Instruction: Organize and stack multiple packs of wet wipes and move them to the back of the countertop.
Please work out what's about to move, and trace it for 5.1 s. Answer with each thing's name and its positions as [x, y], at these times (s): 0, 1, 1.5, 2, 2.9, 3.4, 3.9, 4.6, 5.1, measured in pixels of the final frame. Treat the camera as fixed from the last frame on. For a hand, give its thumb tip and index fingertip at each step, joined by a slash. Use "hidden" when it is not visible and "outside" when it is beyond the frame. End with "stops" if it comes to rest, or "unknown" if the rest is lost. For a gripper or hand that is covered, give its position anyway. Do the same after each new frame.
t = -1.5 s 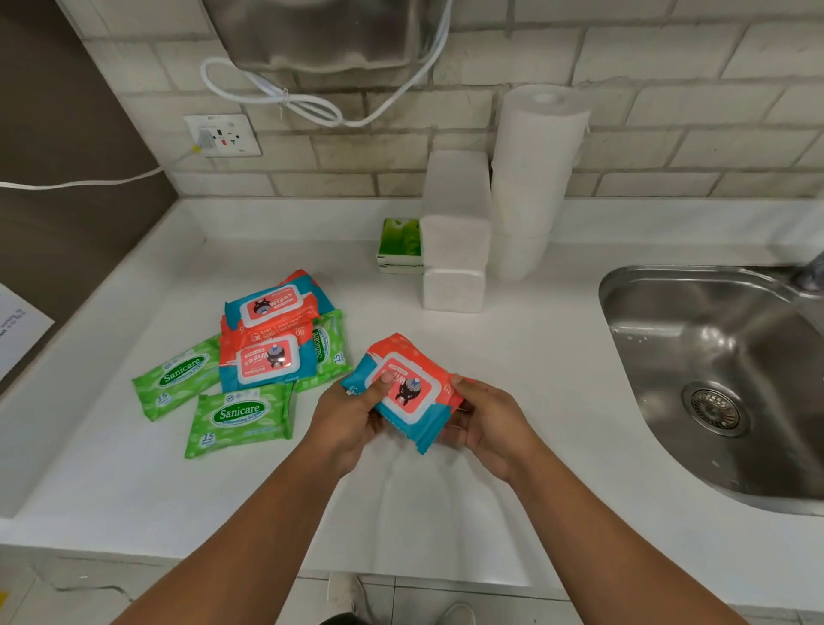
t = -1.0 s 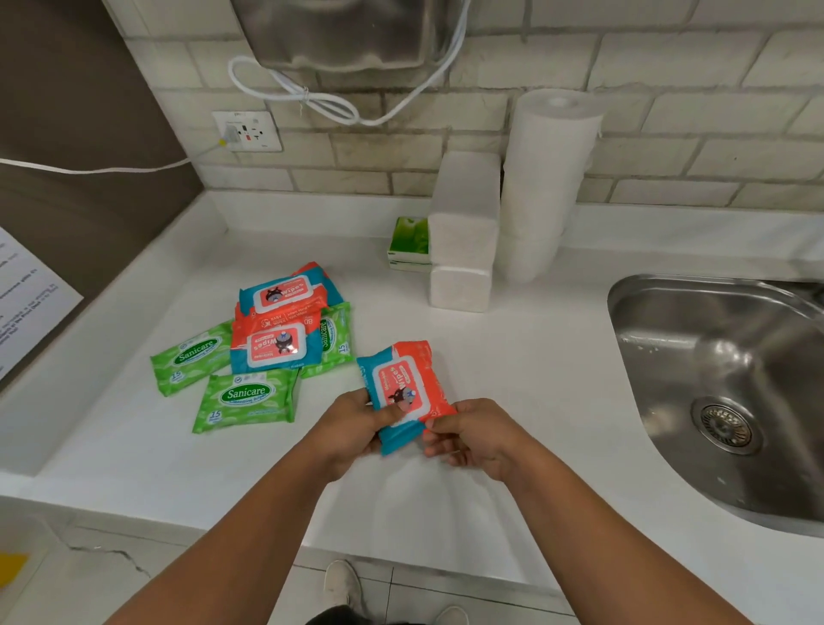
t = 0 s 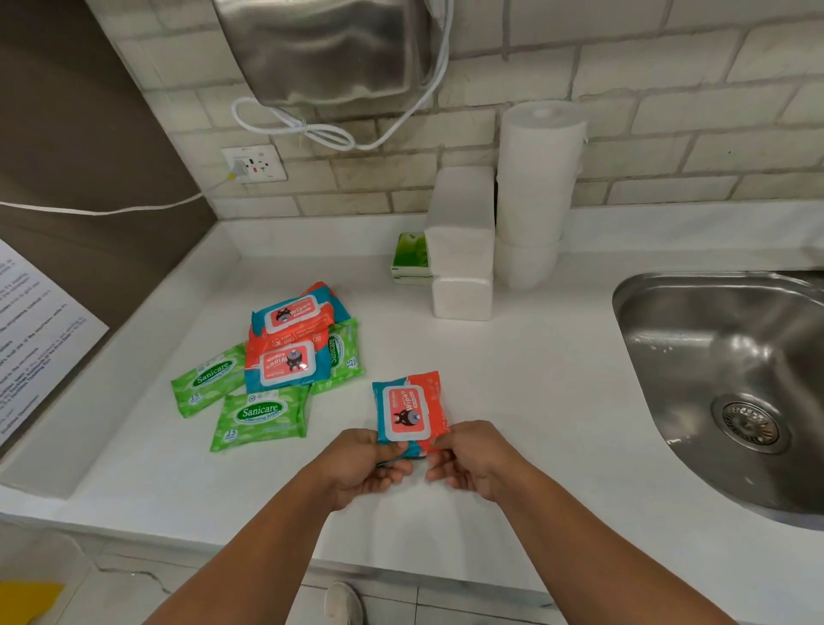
red and teal wipes pack: [409, 412] [391, 406] [385, 421] stops
red and teal wipes pack: [292, 316] [292, 316] [295, 313] [294, 318] [336, 328] [396, 383] [402, 399] [394, 395] [388, 411]
left hand: [406, 443]/[408, 451] [360, 403]/[355, 395] [280, 316]/[277, 301] [286, 322]/[281, 319] [319, 333]/[327, 330] [382, 381]/[380, 385] [389, 396]/[387, 388] [351, 365]/[348, 356] [283, 368]/[269, 337]
right hand: [434, 445]/[426, 450] [412, 409]/[429, 413] [302, 346]/[310, 358] [288, 333]/[290, 339] [355, 339]/[353, 335] [424, 386]/[411, 388] [427, 408]/[424, 413] [396, 374]/[422, 342] [300, 367]/[315, 352]

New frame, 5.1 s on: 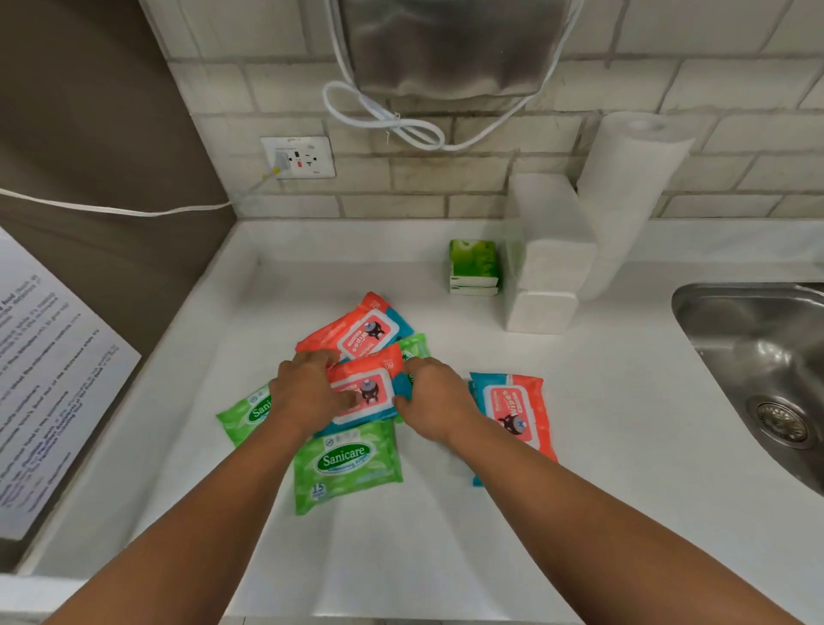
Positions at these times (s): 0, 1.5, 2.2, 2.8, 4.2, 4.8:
red and teal wipes pack: [362, 392] [394, 382] [501, 364] [516, 412] [514, 387] [514, 387]
left hand: [363, 396]/[336, 359] [375, 398]/[372, 362] [486, 363]/[438, 343] [503, 391]/[484, 393] [356, 349]/[340, 329] [342, 356]/[339, 347]
right hand: [395, 396]/[402, 376] [417, 383]/[409, 346] [528, 385]/[520, 372] [542, 410]/[536, 406] [400, 351]/[402, 327] [377, 340]/[380, 309]

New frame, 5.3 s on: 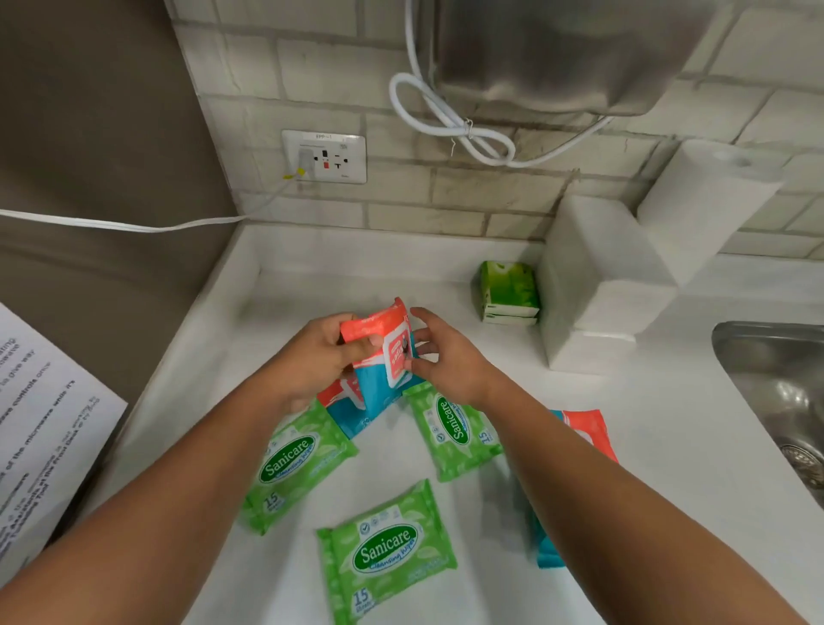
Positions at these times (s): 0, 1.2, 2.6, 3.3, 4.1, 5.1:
red and teal wipes pack: [381, 354] [648, 391] [582, 468] [581, 470] [585, 494] [585, 494]
red and teal wipes pack: [348, 402] [348, 402] [348, 402] [348, 402] [378, 380] [368, 348]
left hand: [380, 343]/[376, 344] [617, 359]/[609, 365] [567, 445]/[568, 470] [551, 428]/[537, 445] [367, 418]/[348, 389] [353, 364]/[352, 350]
right hand: [404, 363]/[408, 311] [654, 396]/[629, 376] [610, 454]/[592, 462] [604, 443]/[619, 401] [410, 394]/[406, 369] [376, 381]/[395, 317]

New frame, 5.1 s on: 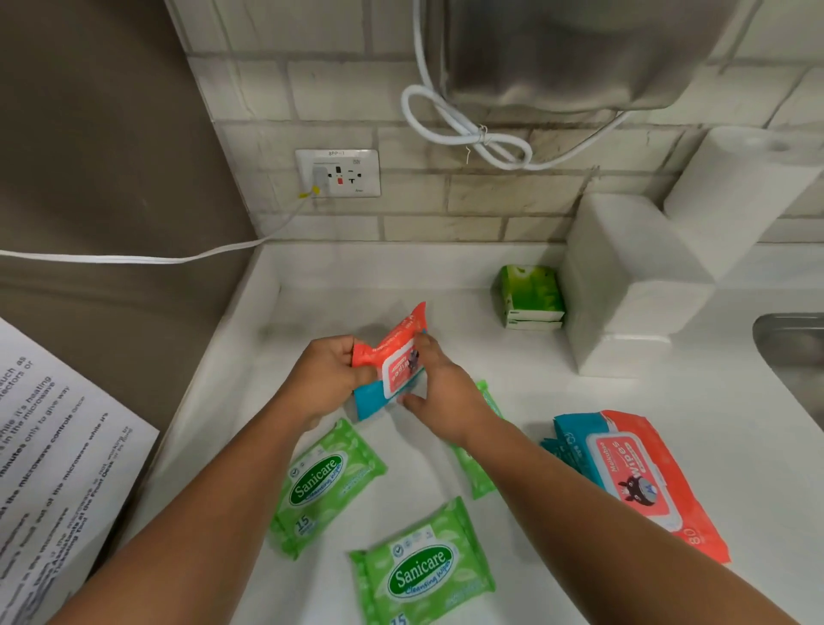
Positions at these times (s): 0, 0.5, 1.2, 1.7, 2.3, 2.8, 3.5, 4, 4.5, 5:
red and teal wipes pack: [391, 362] [468, 362] [650, 432] [642, 469] [642, 476] [652, 480] [646, 472] stops
green Sanicare wipes pack: [479, 451] [479, 451] [479, 451] [479, 451] [479, 451] [479, 451] [472, 430] [424, 426] [348, 456] [318, 444]
left hand: [377, 380]/[376, 366] [456, 330]/[464, 322] [637, 417]/[623, 426] [635, 455]/[592, 450] [618, 457]/[626, 480] [554, 427]/[518, 416] [466, 424]/[434, 390] [427, 413]/[406, 398] [338, 439]/[322, 425] [441, 444]/[408, 418]
right hand: [401, 396]/[417, 330] [475, 365]/[469, 350] [658, 400]/[639, 405] [652, 445]/[642, 439] [652, 467]/[634, 465] [651, 429]/[663, 375] [492, 475]/[486, 426] [439, 449]/[449, 418] [382, 479]/[388, 443] [526, 427]/[511, 385]

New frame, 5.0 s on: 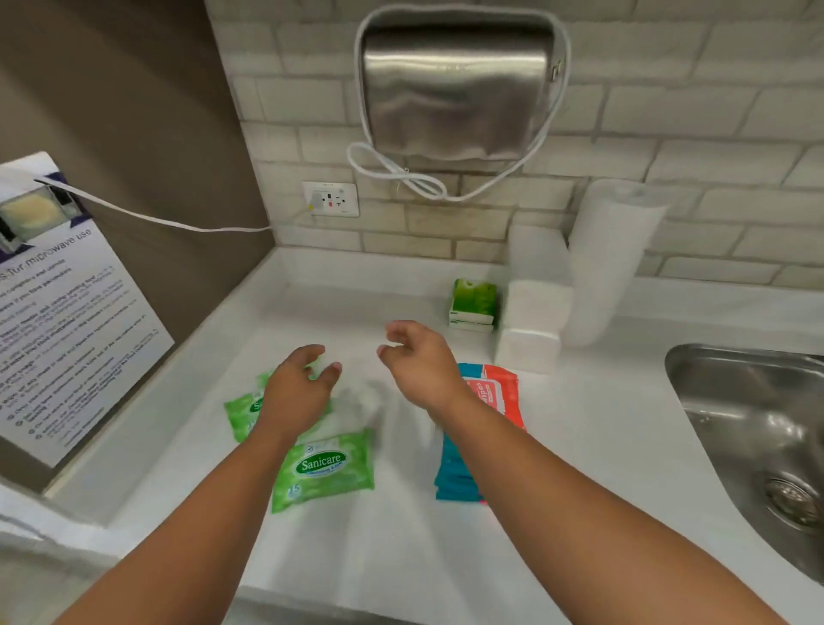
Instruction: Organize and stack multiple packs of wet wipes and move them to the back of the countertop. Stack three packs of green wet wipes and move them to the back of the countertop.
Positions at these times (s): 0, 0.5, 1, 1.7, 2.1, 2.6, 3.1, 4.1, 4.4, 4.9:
red and teal wipes pack: [485, 498] [485, 498] [483, 495] [411, 418] [400, 376] [409, 345] [414, 331] stops
red and teal wipes pack: [486, 489] [486, 489] [482, 487] [412, 411] [402, 370] [410, 339] [415, 325] stops
red and teal wipes pack: [486, 481] [486, 481] [481, 479] [412, 405] [402, 365] [411, 334] [417, 321] stops
red and teal wipes pack: [487, 469] [487, 469] [481, 468] [413, 397] [402, 359] [412, 328] [417, 313] [416, 307] stops
red and teal wipes pack: [487, 399] [485, 413] [472, 407] [414, 348] [407, 316] [417, 290] [420, 277] stops
green Sanicare wipes pack: [266, 384] [266, 384] [266, 384] [266, 384] [266, 384] [266, 384] [266, 384] [266, 384] [266, 384] [296, 395]
left hand: [339, 364]/[325, 350] [453, 398]/[479, 421] [454, 410]/[470, 421] [404, 351]/[414, 361] [397, 320]/[407, 329] [408, 290]/[418, 300] [413, 280]/[421, 289] [378, 295]/[368, 288] [324, 335]/[323, 324] [291, 404]/[262, 399]
right hand: [380, 347]/[385, 326] [510, 403]/[531, 398] [499, 412]/[473, 420] [433, 353]/[414, 360] [423, 322]/[409, 328] [431, 296]/[418, 303] [435, 283]/[423, 290] [427, 301]/[427, 307] [370, 348]/[380, 339] [318, 401]/[332, 384]

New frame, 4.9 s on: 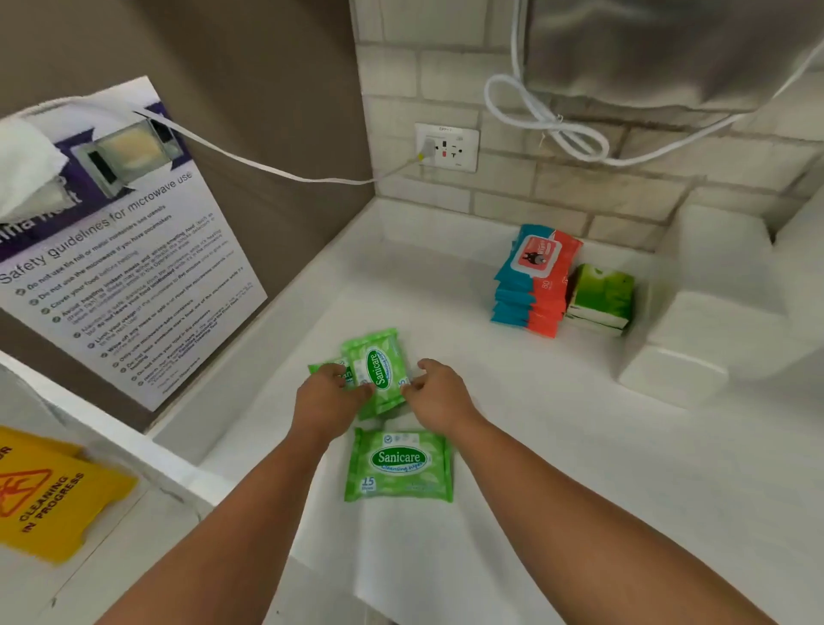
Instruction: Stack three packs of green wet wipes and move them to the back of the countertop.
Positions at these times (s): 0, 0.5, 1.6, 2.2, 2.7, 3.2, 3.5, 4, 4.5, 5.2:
green Sanicare wipes pack: [377, 370] [375, 355] [334, 362] [341, 380] [341, 380] [341, 380] [341, 380] [326, 382] [333, 380] [369, 373]
green Sanicare wipes pack: [332, 371] [332, 371] [332, 371] [332, 371] [332, 371] [332, 371] [332, 371] [339, 399] [346, 400] [384, 389]
green Sanicare wipes pack: [399, 463] [399, 463] [399, 463] [399, 463] [402, 464] [375, 394] [350, 346] [350, 358] [358, 361] [410, 344]
left hand: [372, 386]/[344, 371] [368, 363]/[361, 352] [324, 366]/[314, 357] [375, 415]/[363, 396] [393, 510]/[381, 423] [365, 418]/[350, 372] [329, 354]/[320, 333] [335, 363]/[329, 353] [347, 362]/[347, 365] [387, 360]/[398, 358]
right hand: [401, 387]/[417, 367] [390, 385]/[386, 378] [391, 363]/[389, 376] [407, 411]/[418, 399] [421, 511]/[420, 443] [406, 422]/[392, 355] [378, 368]/[374, 305] [360, 391]/[369, 330] [384, 379]/[382, 331] [417, 364]/[413, 347]

